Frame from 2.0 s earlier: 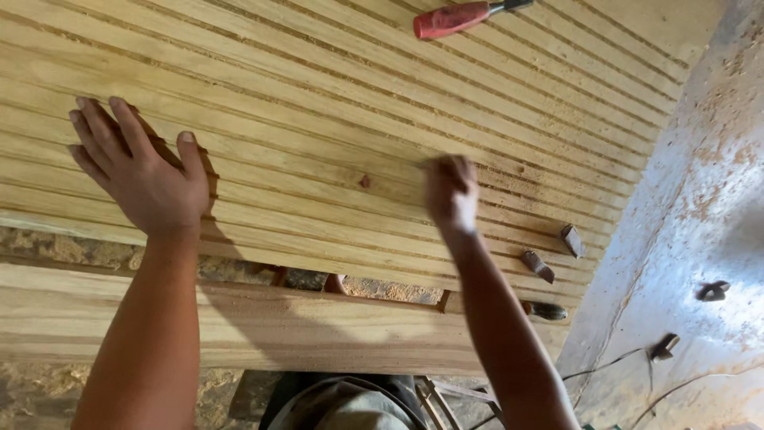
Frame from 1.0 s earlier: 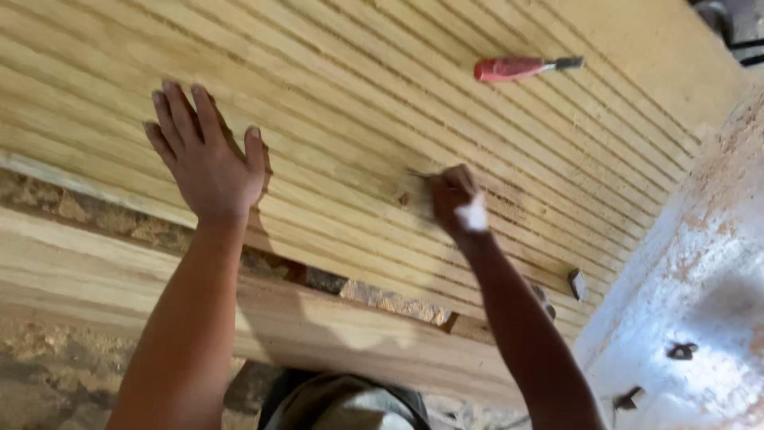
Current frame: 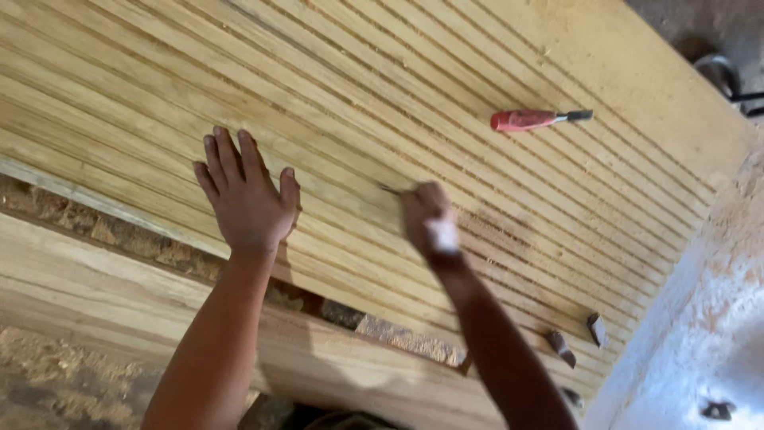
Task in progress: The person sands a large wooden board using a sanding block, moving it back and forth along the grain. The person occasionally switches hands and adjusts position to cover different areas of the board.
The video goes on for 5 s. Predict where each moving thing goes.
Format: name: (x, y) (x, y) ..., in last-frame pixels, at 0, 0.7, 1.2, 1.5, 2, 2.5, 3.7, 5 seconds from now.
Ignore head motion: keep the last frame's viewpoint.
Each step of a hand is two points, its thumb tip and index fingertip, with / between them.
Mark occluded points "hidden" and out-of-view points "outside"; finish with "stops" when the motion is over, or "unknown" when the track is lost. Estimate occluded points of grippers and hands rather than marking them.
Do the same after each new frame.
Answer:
thin dark brown sanding block: (399, 192) (386, 175) (395, 181) (360, 180) (396, 195) (358, 162) (290, 132) (273, 117)
left hand: (288, 159)/(240, 121) (276, 157)/(228, 123) (287, 161)/(238, 127) (292, 174)/(243, 142) (288, 184)/(241, 156) (291, 172)/(245, 141) (290, 174)/(241, 140) (176, 105)/(121, 57)
right hand: (400, 203)/(400, 201) (388, 176)/(388, 183) (398, 188)/(400, 189) (374, 188)/(375, 193) (397, 197)/(393, 188) (361, 178)/(357, 175) (294, 145)/(289, 141) (275, 120)/(273, 117)

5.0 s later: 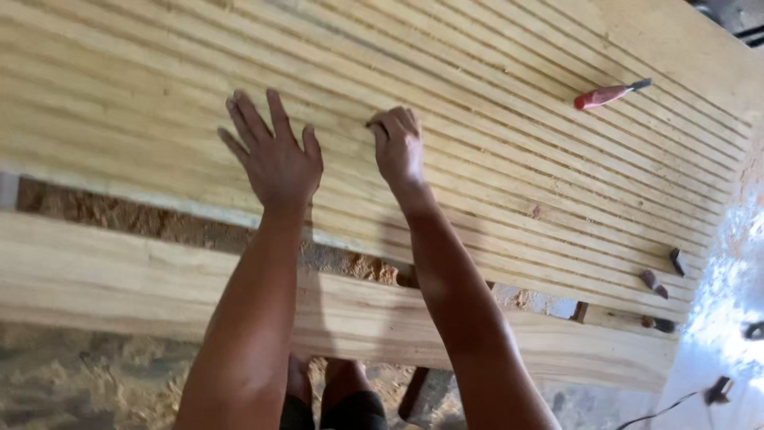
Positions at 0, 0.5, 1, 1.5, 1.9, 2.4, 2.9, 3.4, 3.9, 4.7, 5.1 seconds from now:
thin dark brown sanding block: (377, 124) (403, 132) (499, 159) (504, 171) (340, 105) (383, 113) (394, 123) (451, 137) (492, 144) (394, 105) (459, 128)
left hand: (310, 124)/(268, 91) (316, 121)/(279, 86) (310, 116)/(276, 80) (305, 115)/(268, 79) (306, 114)/(272, 80) (300, 112)/(266, 76) (302, 118)/(269, 79) (299, 116)/(266, 76) (300, 112)/(267, 77) (299, 116)/(264, 80) (301, 120)/(267, 83)
right hand: (379, 127)/(377, 125) (404, 139)/(394, 136) (493, 163)/(492, 160) (497, 163)/(494, 161) (343, 107)/(336, 103) (383, 122)/(378, 121) (393, 122)/(389, 124) (451, 143)/(444, 141) (489, 138)/(485, 141) (405, 115)/(399, 118) (450, 128)/(448, 129)

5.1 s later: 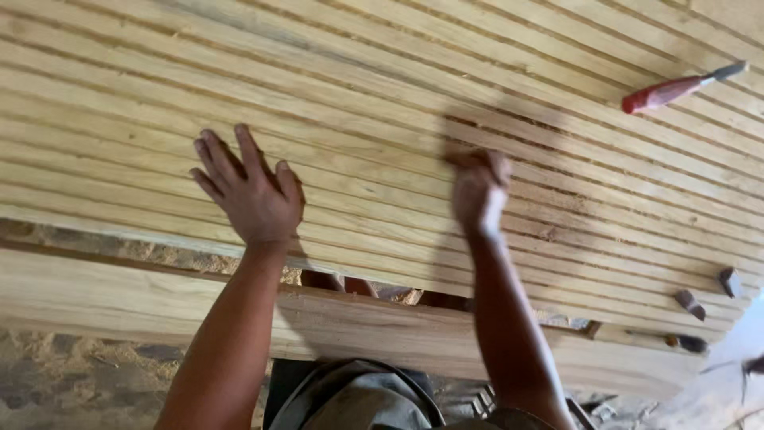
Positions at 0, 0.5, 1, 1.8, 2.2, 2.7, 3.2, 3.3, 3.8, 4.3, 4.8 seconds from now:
thin dark brown sanding block: (461, 160) (439, 166) (391, 156) (256, 161) (288, 163) (228, 125) (181, 120) (248, 127) (248, 139) (215, 123) (324, 149)
left hand: (281, 168)/(239, 135) (284, 169)/(244, 136) (278, 174)/(237, 139) (114, 157)/(47, 130) (128, 149)/(61, 119) (120, 144)/(55, 113) (113, 140)/(49, 109) (114, 142)/(51, 110) (111, 135)/(50, 104) (106, 130)/(44, 99) (114, 130)/(46, 97)
right hand: (450, 160)/(448, 162) (426, 160)/(423, 163) (385, 157)/(381, 156) (260, 151)/(259, 155) (267, 145)/(265, 145) (216, 124)/(215, 124) (188, 119)/(180, 119) (238, 130)/(235, 129) (247, 133)/(248, 139) (216, 124)/(227, 132) (329, 153)/(319, 145)

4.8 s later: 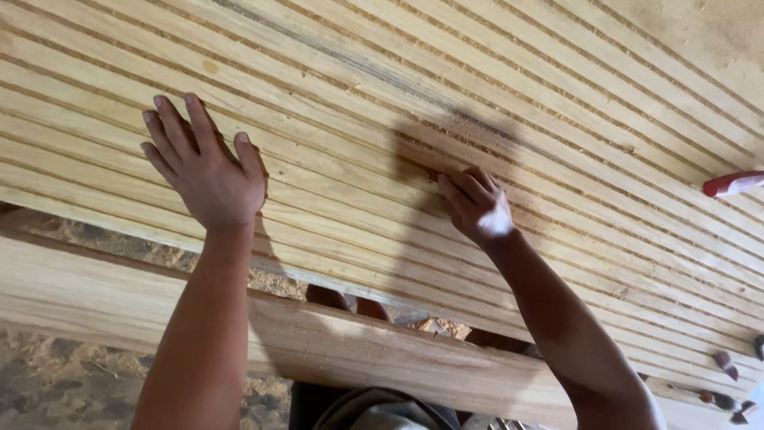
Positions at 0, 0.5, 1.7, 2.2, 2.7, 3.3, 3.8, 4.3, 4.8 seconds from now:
thin dark brown sanding block: (443, 179) (439, 171) (331, 137) (355, 162) (392, 166) (322, 160) (292, 139) (265, 125) (396, 164)
left hand: (239, 130)/(186, 90) (230, 130)/(181, 93) (239, 151)/(186, 115) (243, 159)/(188, 122) (246, 160)/(193, 124) (248, 174)/(197, 140) (243, 174)/(189, 141) (242, 172)/(190, 140) (234, 154)/(179, 118)
right hand: (445, 183)/(441, 175) (432, 175)/(431, 178) (327, 149)/(326, 154) (354, 152)/(353, 165) (382, 169)/(382, 166) (316, 152)/(316, 158) (285, 141)/(280, 147) (265, 134)/(257, 134) (384, 163)/(378, 165)

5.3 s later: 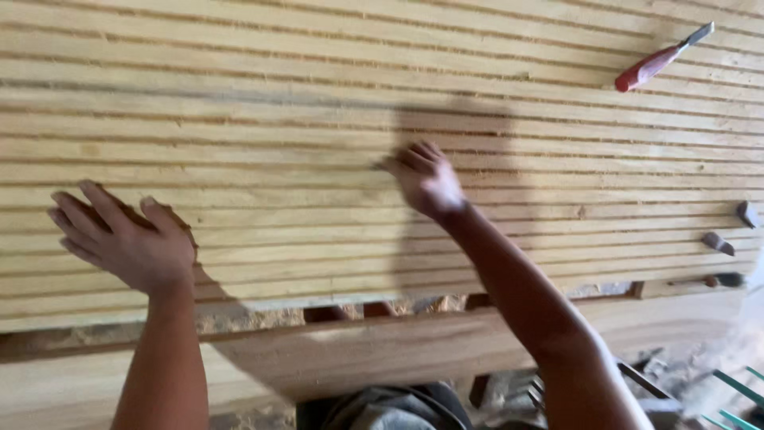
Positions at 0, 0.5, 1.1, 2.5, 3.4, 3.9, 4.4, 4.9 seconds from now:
thin dark brown sanding block: (392, 166) (351, 170) (319, 176) (274, 162) (354, 195) (388, 184) (380, 191) (379, 199)
left hand: (147, 201)/(87, 186) (150, 195)/(90, 179) (145, 196)/(88, 179) (167, 193)/(110, 175) (355, 213)/(353, 190) (397, 194)/(399, 184) (383, 197)/(391, 186) (388, 206)/(392, 193)
right hand: (384, 167)/(371, 169) (349, 168)/(334, 170) (315, 173)/(301, 173) (437, 239)/(465, 220) (487, 259)/(518, 243) (514, 250)/(539, 237) (508, 252)/(535, 241) (499, 258)/(524, 246)

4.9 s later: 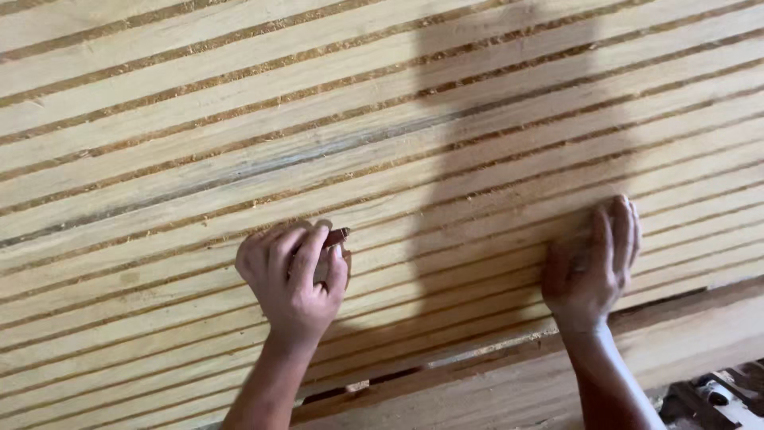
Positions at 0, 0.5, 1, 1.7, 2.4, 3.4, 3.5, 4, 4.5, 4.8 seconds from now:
thin dark brown sanding block: (327, 239) (405, 185) (423, 177) (416, 181) (402, 176) (511, 148) (478, 168) (519, 136) (482, 152) (351, 207)
left hand: (336, 248)/(327, 234) (419, 206)/(417, 207) (424, 191)/(431, 195) (425, 192)/(433, 198) (412, 201)/(419, 204) (504, 180)/(518, 170) (485, 187)/(495, 188) (527, 162)/(533, 159) (485, 172)/(493, 170) (362, 208)/(365, 217)
right hand: (558, 243)/(598, 213) (569, 233)/(616, 198) (567, 228)/(615, 194) (559, 230)/(604, 195) (565, 232)/(609, 198) (557, 240)/(608, 205) (551, 241)/(603, 207) (494, 255)/(537, 213) (580, 209)/(644, 172) (581, 210)/(639, 172)

